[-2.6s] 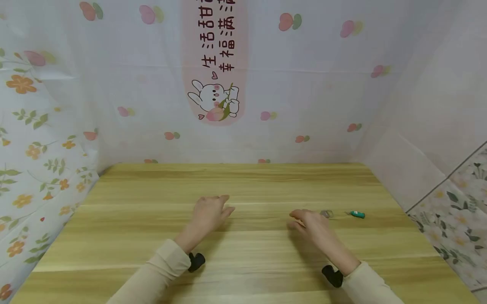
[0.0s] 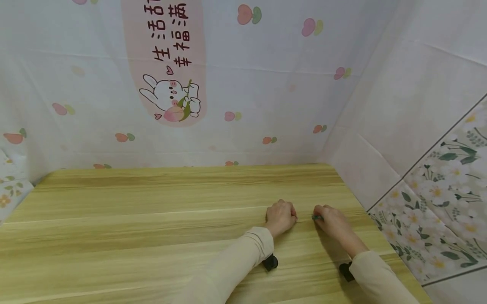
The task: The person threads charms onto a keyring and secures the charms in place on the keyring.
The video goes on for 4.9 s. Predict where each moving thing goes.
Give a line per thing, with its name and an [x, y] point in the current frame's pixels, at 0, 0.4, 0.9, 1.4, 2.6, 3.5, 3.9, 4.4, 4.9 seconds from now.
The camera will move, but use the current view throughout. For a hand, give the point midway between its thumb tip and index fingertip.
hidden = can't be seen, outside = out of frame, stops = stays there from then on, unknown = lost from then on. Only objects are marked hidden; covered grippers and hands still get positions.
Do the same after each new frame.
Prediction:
metal keyring with key: hidden [290, 218] [269, 216] [249, 216] [229, 219] [231, 222] [232, 222] [231, 220] [229, 218]
small green charm: [317, 218] [310, 218] [285, 212] [264, 208] [243, 211] stops
left hand: [298, 220] [292, 219] [273, 214] [251, 211] [232, 215] [235, 217] [235, 216] stops
right hand: [319, 221] [306, 219] [282, 214] [262, 209] [239, 211] [239, 214] [240, 213] [243, 213] [239, 211]

